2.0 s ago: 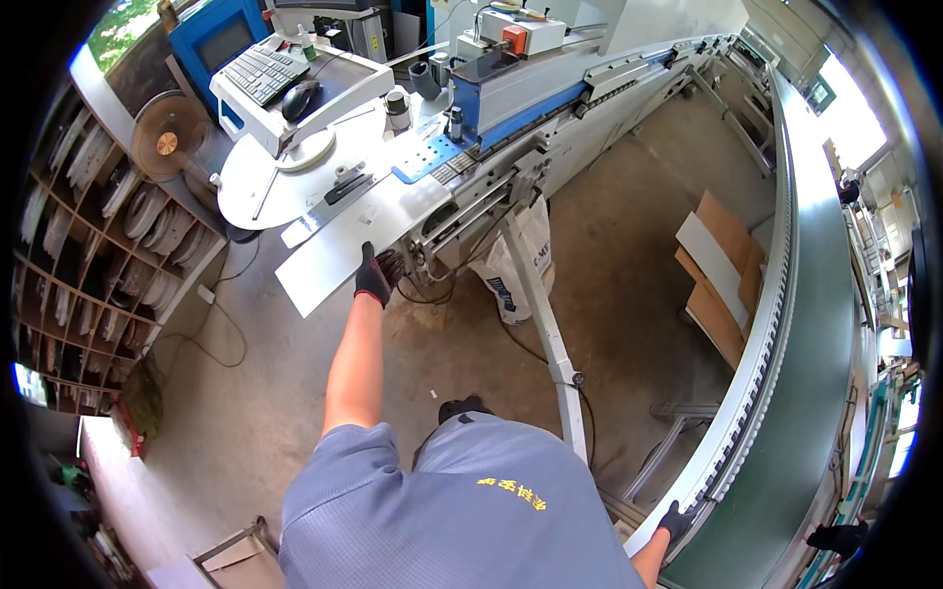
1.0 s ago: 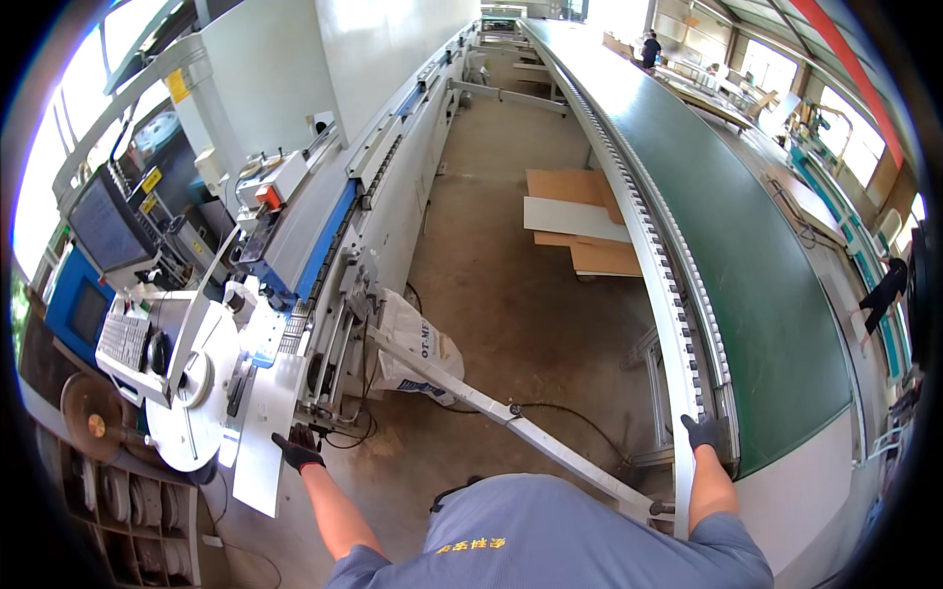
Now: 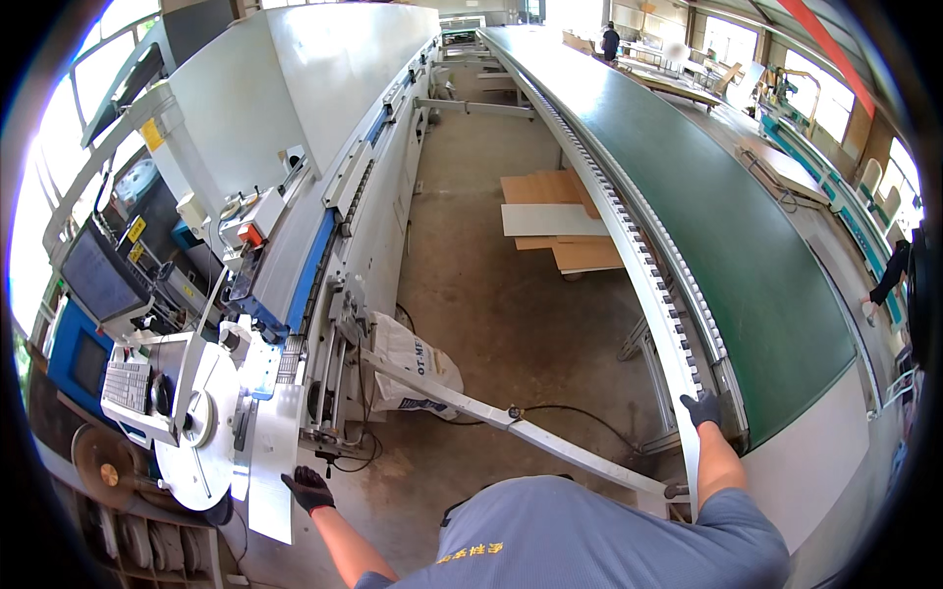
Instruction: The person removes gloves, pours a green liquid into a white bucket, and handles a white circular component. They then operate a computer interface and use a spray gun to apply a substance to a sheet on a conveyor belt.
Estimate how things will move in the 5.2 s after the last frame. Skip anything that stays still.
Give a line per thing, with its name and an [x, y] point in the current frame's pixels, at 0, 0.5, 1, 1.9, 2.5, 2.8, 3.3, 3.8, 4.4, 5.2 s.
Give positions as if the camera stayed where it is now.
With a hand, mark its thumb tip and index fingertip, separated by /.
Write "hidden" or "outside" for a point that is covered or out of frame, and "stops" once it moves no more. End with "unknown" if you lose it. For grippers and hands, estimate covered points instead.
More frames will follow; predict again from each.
white rectangular panel: [274, 462] [274, 459] [275, 452] [269, 454] [275, 450] [274, 451] [275, 447] [277, 438] [279, 407] hidden
black work glove with red cuff: [309, 489] [307, 497] [307, 488] [300, 490] [306, 486] [306, 487] [305, 481] [306, 474] [307, 429] [493, 460]
dark grey work glove with red cuff: [703, 409] [702, 409] [703, 411] [699, 408] [702, 411] [703, 411] [703, 412] [704, 412] [703, 414] [605, 450]
left hand: [278, 472]/[297, 472] [276, 481]/[297, 487] [277, 473]/[298, 478] [272, 474]/[291, 470] [278, 471]/[296, 472] [277, 471]/[296, 472] [276, 466]/[297, 472] [277, 460]/[298, 464] [281, 412]/[301, 411] [520, 443]/[516, 427]
right hand: [682, 399]/[702, 396] [683, 400]/[701, 397] [683, 401]/[701, 398] [678, 398]/[697, 395] [682, 400]/[701, 397] [684, 400]/[702, 397] [684, 401]/[703, 396] [684, 402]/[703, 396] [685, 402]/[703, 400] [584, 438]/[581, 433]

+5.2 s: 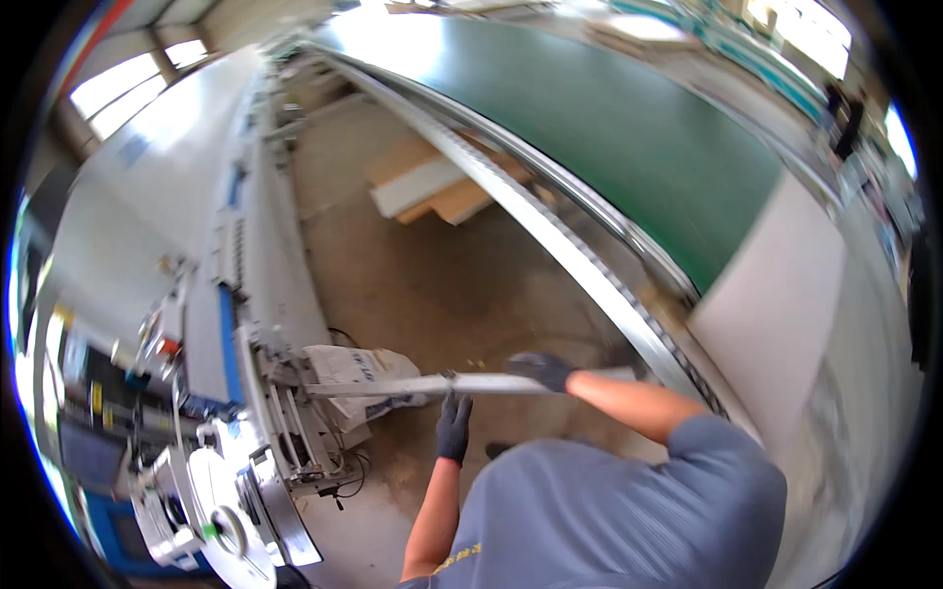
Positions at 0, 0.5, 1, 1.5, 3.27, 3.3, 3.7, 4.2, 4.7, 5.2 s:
black work glove with red cuff: [452, 427] [481, 494] [478, 507] [448, 553] [260, 564] stops
dark grey work glove with red cuff: [541, 370] [529, 454] [505, 469] [464, 510] outside outside outside outside outside outside
left hand: [461, 402]/[453, 388] [508, 470]/[505, 455] [506, 502]/[504, 478] [454, 561]/[452, 542] outside outside outside outside outside outside
right hand: [511, 370]/[510, 364] [502, 460]/[511, 469] [476, 483]/[480, 480] [443, 524]/[448, 521] outside outside outside outside outside outside

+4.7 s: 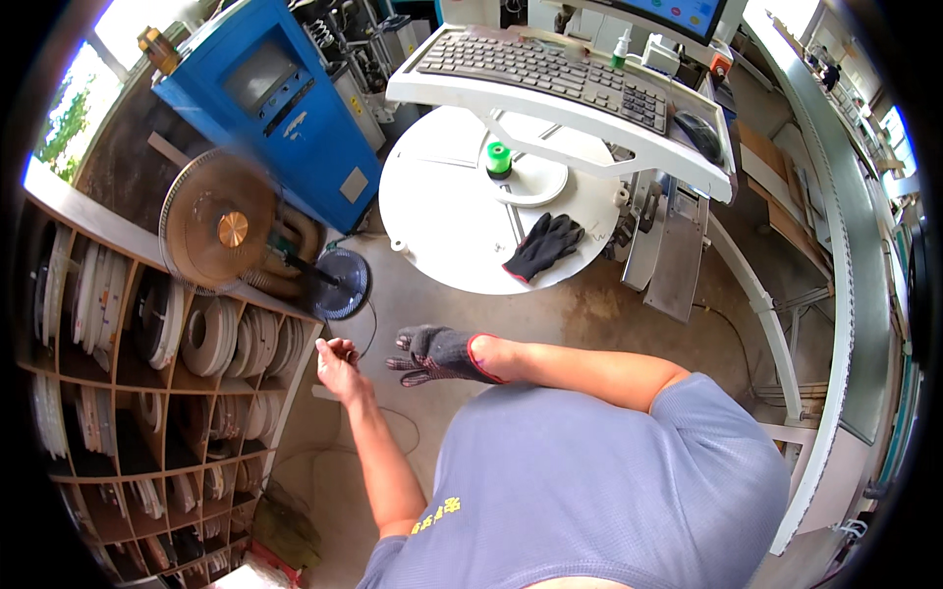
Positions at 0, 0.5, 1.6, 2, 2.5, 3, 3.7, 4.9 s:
white edge banding coil: [526, 172] [526, 172] [526, 172] [515, 176] [534, 179] [519, 184] [482, 185] [485, 170]
dark grey work glove with red cuff: [438, 355] [439, 343] [502, 279] hidden hidden hidden hidden hidden
left hand: [318, 343]/[337, 337] [384, 311]/[400, 309] [442, 308]/[456, 299] [419, 376]/[434, 377] [357, 365]/[367, 368] [341, 301]/[351, 309] [370, 229]/[376, 241] [393, 162]/[392, 174]
right hand: [405, 349]/[390, 348] [418, 344]/[398, 348] [510, 269]/[498, 256] [498, 214]/[505, 197] [515, 215]/[515, 201] [497, 211]/[494, 198] [476, 224]/[483, 203] [449, 204]/[468, 189]

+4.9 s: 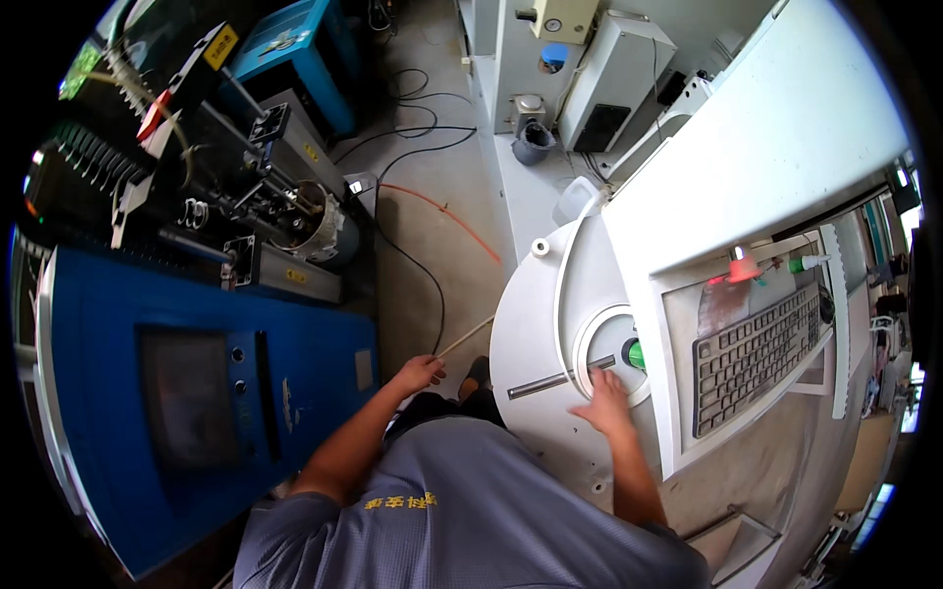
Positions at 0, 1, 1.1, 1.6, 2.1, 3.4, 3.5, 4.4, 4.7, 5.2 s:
white edge banding coil: [616, 355] [627, 359] [630, 364] [676, 279] [477, 78] [567, 287] [569, 284] [570, 291] [588, 312] [583, 300]
left hand: [442, 360]/[443, 367] [441, 238]/[440, 252] [441, 234]/[440, 248] [447, 213]/[445, 225] [482, 68]/[490, 85] [591, 267]/[614, 259] [586, 271]/[614, 266] [601, 244]/[609, 245] [607, 270]/[639, 273] [598, 260]/[626, 256]
right hand: [582, 399]/[592, 373] [574, 372]/[606, 366] [588, 365]/[610, 365] [623, 322]/[638, 315] [455, 133]/[455, 124] [558, 365]/[557, 383] [549, 358]/[553, 378] [571, 360]/[575, 361] [569, 367]/[571, 371] [533, 346]/[547, 347]

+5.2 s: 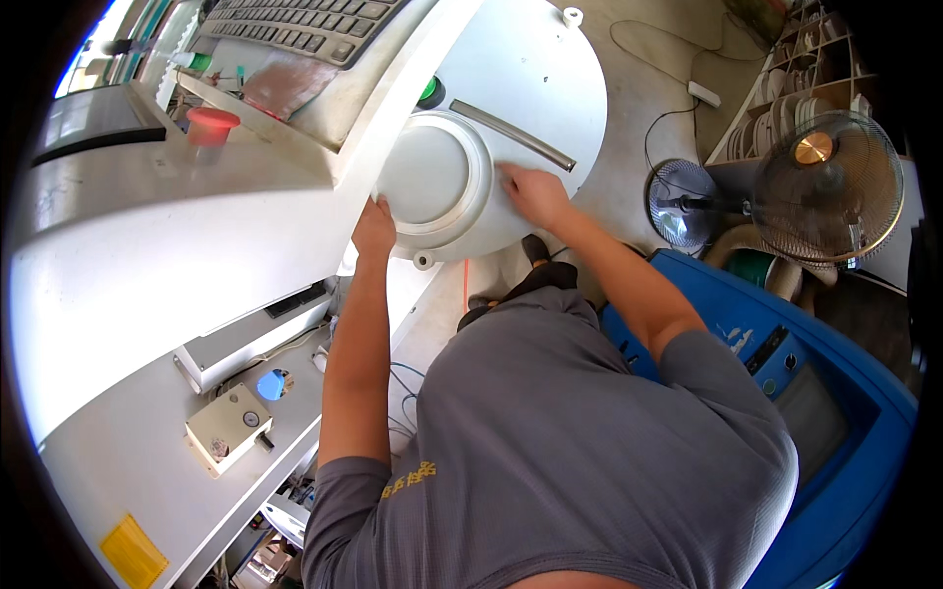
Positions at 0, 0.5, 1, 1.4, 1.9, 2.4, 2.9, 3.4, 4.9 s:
white edge banding coil: [430, 178] [424, 177] [406, 184] [395, 185] [428, 178] [418, 185] [427, 173] [427, 173] [438, 186]
green tape roll: [427, 90] [427, 90] [427, 90] [420, 83] [439, 145] [431, 138] [489, 195] [486, 199] [446, 164]
left hand: [386, 198]/[358, 178] [462, 182]/[433, 153] [453, 212]/[435, 192] [435, 228]/[428, 210] [479, 204]/[468, 178] [465, 220]/[459, 198] [469, 200]/[468, 185] [453, 191]/[451, 185] [488, 229]/[478, 211]
right hand: [511, 184]/[500, 171] [490, 168]/[484, 126] [489, 196]/[474, 180] [410, 96]/[418, 74] [494, 171]/[475, 132] [438, 160]/[442, 120] [488, 209]/[494, 174] [485, 215]/[491, 177] [452, 184]/[456, 146]

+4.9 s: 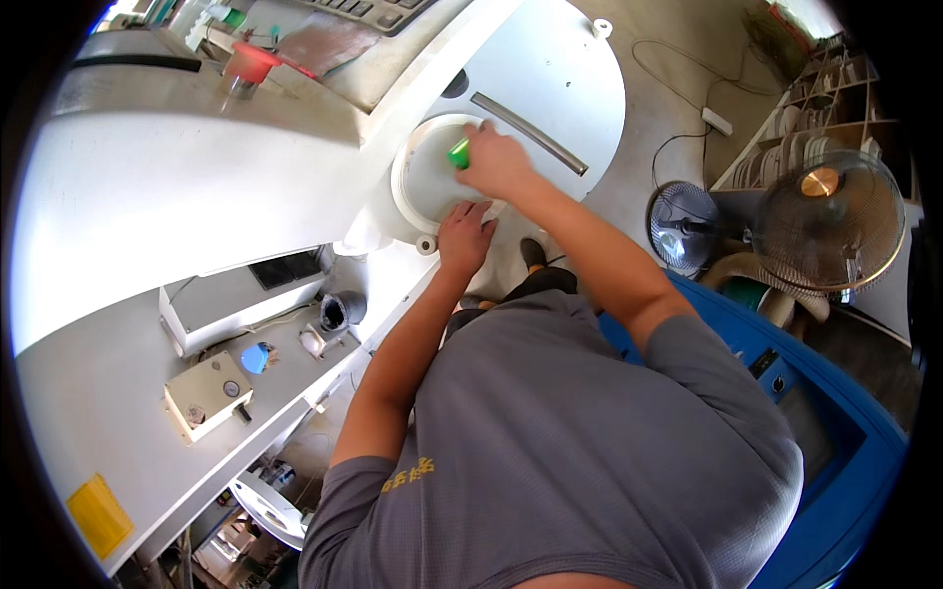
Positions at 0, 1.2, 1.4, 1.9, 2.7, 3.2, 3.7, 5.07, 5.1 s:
white edge banding coil: [449, 175] [455, 160] [459, 157] [453, 160] [453, 168] [431, 174] [431, 174] [458, 176] [458, 174]
green tape roll: [461, 153] [519, 196] [528, 200] [474, 159] [472, 174] [497, 203] [507, 198] [495, 192] [497, 193]
left hand: [493, 224]/[486, 205] [493, 221]/[491, 185] [486, 212]/[485, 197] [490, 176]/[457, 141] [473, 171]/[454, 155] [464, 213]/[462, 189] [479, 212]/[473, 191] [486, 234]/[474, 191] [486, 233]/[476, 194]
right hand: [464, 174]/[473, 138] [515, 215]/[528, 174] [523, 220]/[538, 183] [505, 197]/[525, 145] [481, 197]/[490, 154] [497, 226]/[503, 175] [511, 213]/[515, 174] [496, 213]/[507, 166] [497, 213]/[508, 167]

